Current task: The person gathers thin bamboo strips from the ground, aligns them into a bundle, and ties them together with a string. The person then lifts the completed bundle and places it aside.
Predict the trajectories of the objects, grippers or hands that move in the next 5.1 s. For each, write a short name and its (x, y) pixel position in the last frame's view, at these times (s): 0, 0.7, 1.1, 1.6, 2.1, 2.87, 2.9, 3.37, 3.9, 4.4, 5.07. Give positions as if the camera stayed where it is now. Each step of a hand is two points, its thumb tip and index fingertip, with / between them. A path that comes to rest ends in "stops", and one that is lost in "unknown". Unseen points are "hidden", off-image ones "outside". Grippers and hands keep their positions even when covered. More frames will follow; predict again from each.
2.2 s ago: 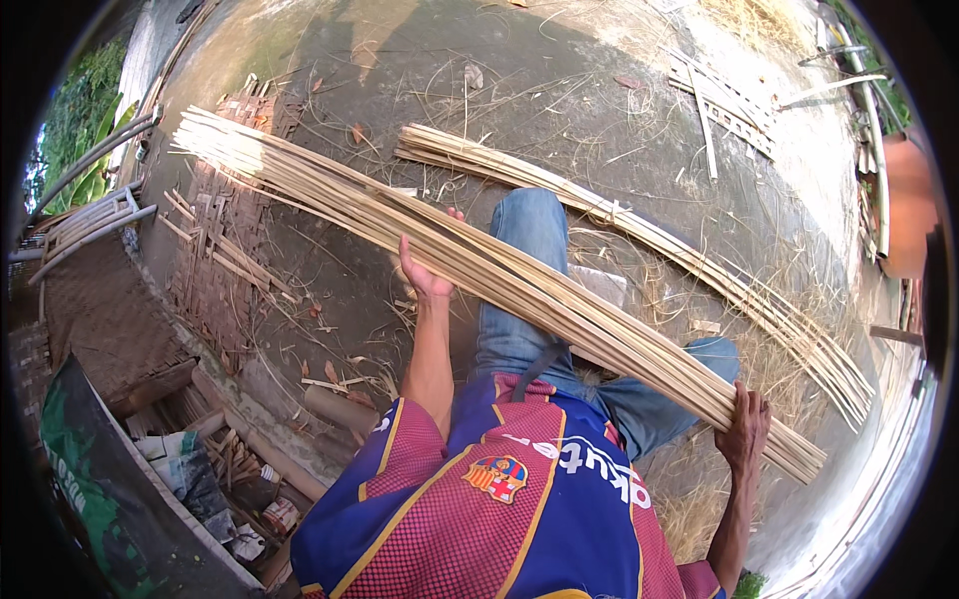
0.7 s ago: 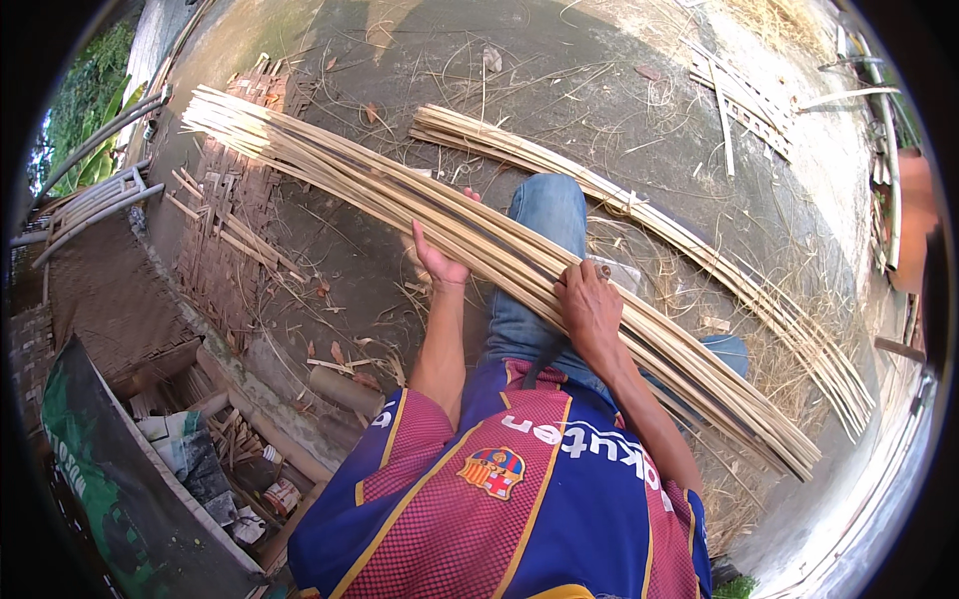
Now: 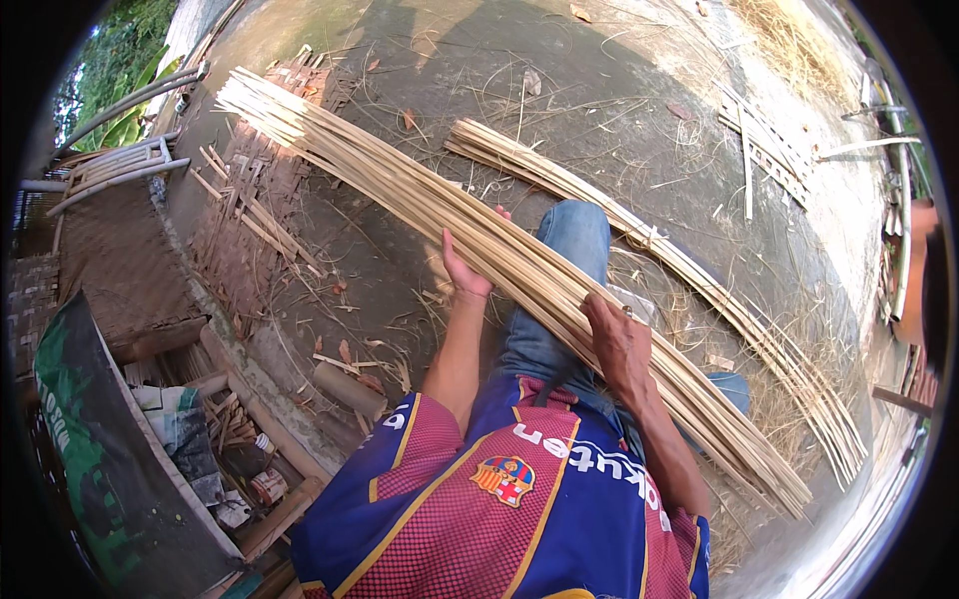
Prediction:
loose bundle of bamboo strips: (521, 267) (525, 269) (526, 270) (529, 271) (569, 263) (630, 255) (632, 254) (610, 251) (584, 261) (583, 255) (701, 360)
left hand: (443, 228)/(485, 206) (442, 227)/(483, 205) (433, 214)/(460, 208) (440, 206)/(467, 193) (510, 201)/(518, 200) (768, 359)/(773, 365) (772, 369)/(775, 378) (432, 209)/(427, 210) (454, 190)/(448, 184) (400, 331)/(392, 336) (384, 151)/(427, 130)
right hand: (590, 317)/(592, 311) (593, 317)/(600, 319) (597, 328)/(602, 324) (600, 304)/(619, 317) (582, 370)/(583, 367) (720, 301)/(709, 275) (726, 306)/(715, 282) (807, 409)/(806, 388) (809, 464)/(811, 446) (804, 444)/(805, 426) (789, 436)/(787, 418)

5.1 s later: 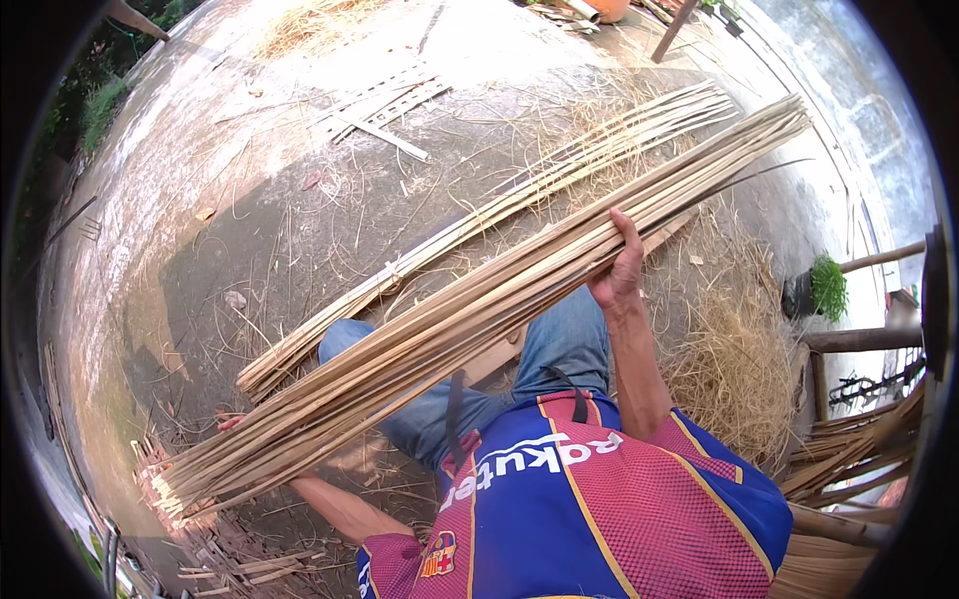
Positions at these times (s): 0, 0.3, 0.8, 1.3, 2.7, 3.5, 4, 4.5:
loose bundle of bamboo strips: (487, 299) (511, 286) (519, 279) (466, 330) (360, 407) (472, 318) (533, 276) (552, 222)
left hand: (227, 460)/(223, 421) (230, 502)/(231, 452) (269, 503)/(264, 461) (286, 465)/(294, 409) (245, 495)/(234, 447) (173, 497)/(167, 454) (166, 471)/(163, 436) (230, 459)/(230, 417)
right hand: (617, 211)/(600, 207) (611, 214)/(588, 211) (626, 192)/(592, 186) (640, 211)/(615, 205) (442, 327)/(477, 317) (631, 285)/(593, 301) (634, 250)/(592, 220) (673, 184)/(625, 151)

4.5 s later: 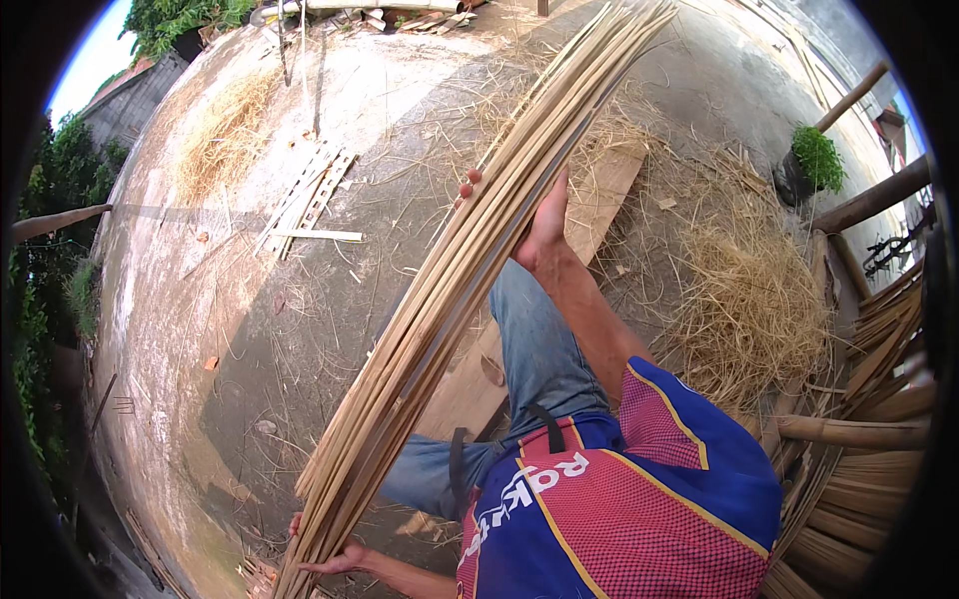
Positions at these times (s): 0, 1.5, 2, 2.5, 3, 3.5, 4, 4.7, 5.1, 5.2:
loose bundle of bamboo strips: (450, 285) (398, 447) (385, 479) (381, 459) (401, 440) (404, 442) (402, 442) (416, 404) (419, 401) (424, 395)
left hand: (298, 564)/(288, 534) (413, 429)/(423, 410) outside/(341, 579) (325, 568)/(319, 556) (356, 529)/(349, 519) stops
right hand: (565, 165)/(492, 166) (386, 420)/(382, 406) (385, 426)/(405, 397) (399, 358)/(424, 335) (393, 460)/(380, 447) (280, 384)/(276, 375) (381, 492)/(387, 483) (436, 361)/(455, 341) (394, 351)/(404, 340) (404, 372)/(421, 356)

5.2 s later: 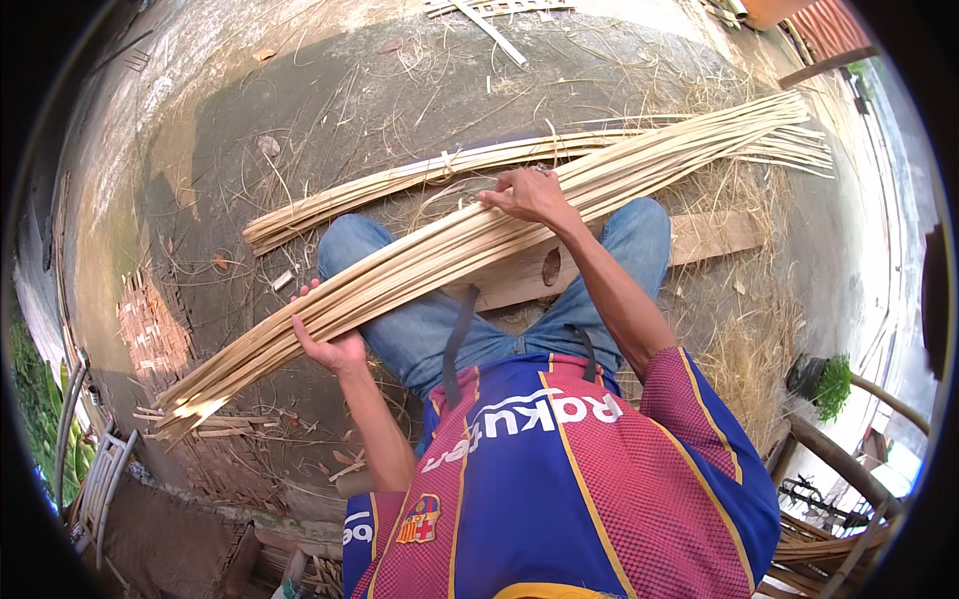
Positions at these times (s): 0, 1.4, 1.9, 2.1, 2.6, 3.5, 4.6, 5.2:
loose bundle of bamboo strips: (482, 235) (509, 220) (507, 219) (505, 219) (513, 217) (507, 222) (386, 297) (378, 311)
left hand: (295, 318)/(296, 294) (290, 314)/(295, 289) (290, 314)/(297, 287) (290, 314)/(298, 287) (292, 314)/(298, 287) (291, 319)/(297, 291) (291, 391)/(308, 362) (167, 441)/(183, 452)
right hand: (481, 199)/(501, 200) (602, 179)/(609, 177) (610, 174)/(613, 178) (597, 174)/(600, 181) (629, 166)/(628, 173) (615, 131)/(612, 130) (425, 238)/(460, 233) (438, 243)/(462, 236)

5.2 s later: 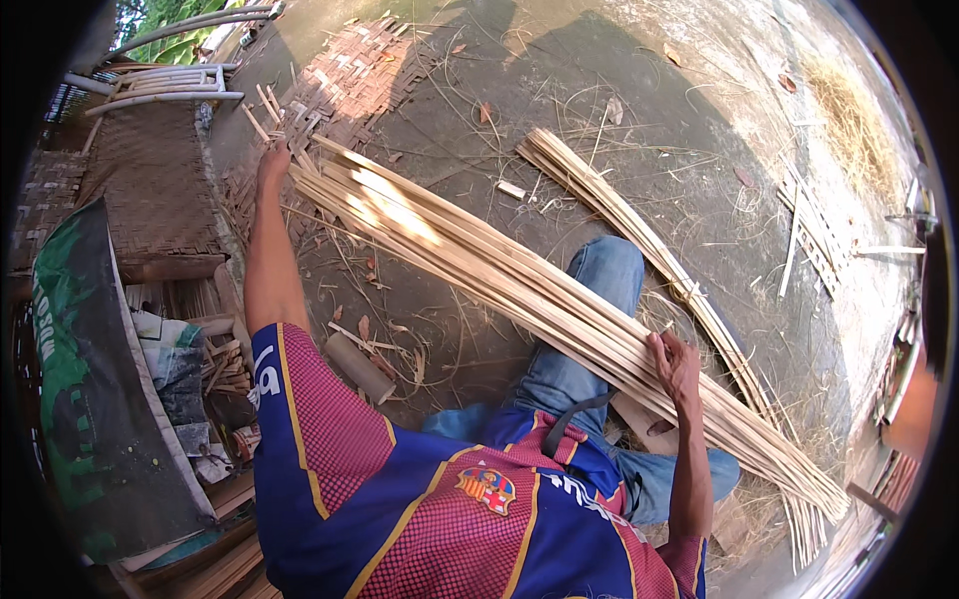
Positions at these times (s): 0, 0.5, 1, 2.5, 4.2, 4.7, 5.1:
left hand: (280, 136)/(274, 157) (311, 126)/(312, 148) (318, 127)/(320, 135) (319, 143)/(332, 145) (324, 203)/(321, 205) (304, 127)/(304, 143) (331, 127)/(332, 145)
right hand: (653, 337)/(661, 350) (655, 338)/(663, 353) (654, 337)/(658, 346) (623, 301)/(633, 309) (623, 308)/(633, 314) (621, 314)/(632, 317) (615, 328)/(632, 318)

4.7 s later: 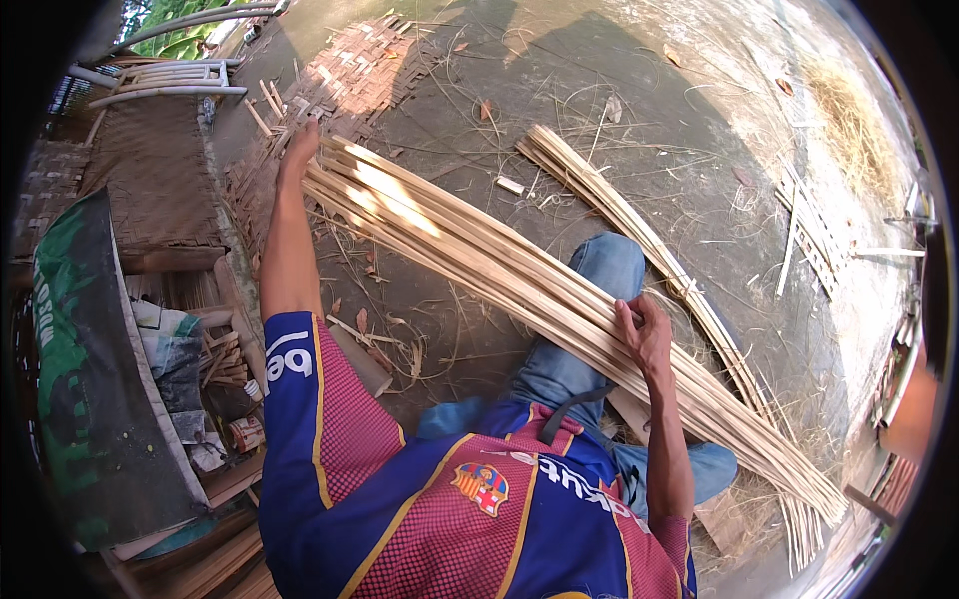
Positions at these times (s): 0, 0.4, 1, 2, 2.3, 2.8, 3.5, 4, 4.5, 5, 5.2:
loose bundle of bamboo strips: (581, 313) (588, 312) (600, 321) (605, 323) (610, 327) (602, 322) (604, 332) (601, 335) (594, 332) (648, 364) (671, 370)
left hand: (320, 113)/(319, 129) (347, 115)/(347, 133) (378, 142)/(371, 151) (557, 330)/(553, 325) (473, 285)/(481, 292) (442, 248)/(447, 253) (446, 252)/(449, 249) (440, 258)/(447, 254) (436, 256)/(451, 246) (422, 244)/(451, 231) (440, 208)/(489, 189)
right hand: (622, 307)/(632, 311) (615, 321)/(632, 311) (619, 335)/(639, 313) (618, 325)/(637, 307) (585, 333)/(597, 318) (573, 323)/(581, 319) (561, 322)/(567, 314) (529, 308)/(536, 304) (524, 297)/(537, 300) (523, 298)/(543, 275) (610, 329)/(641, 305)

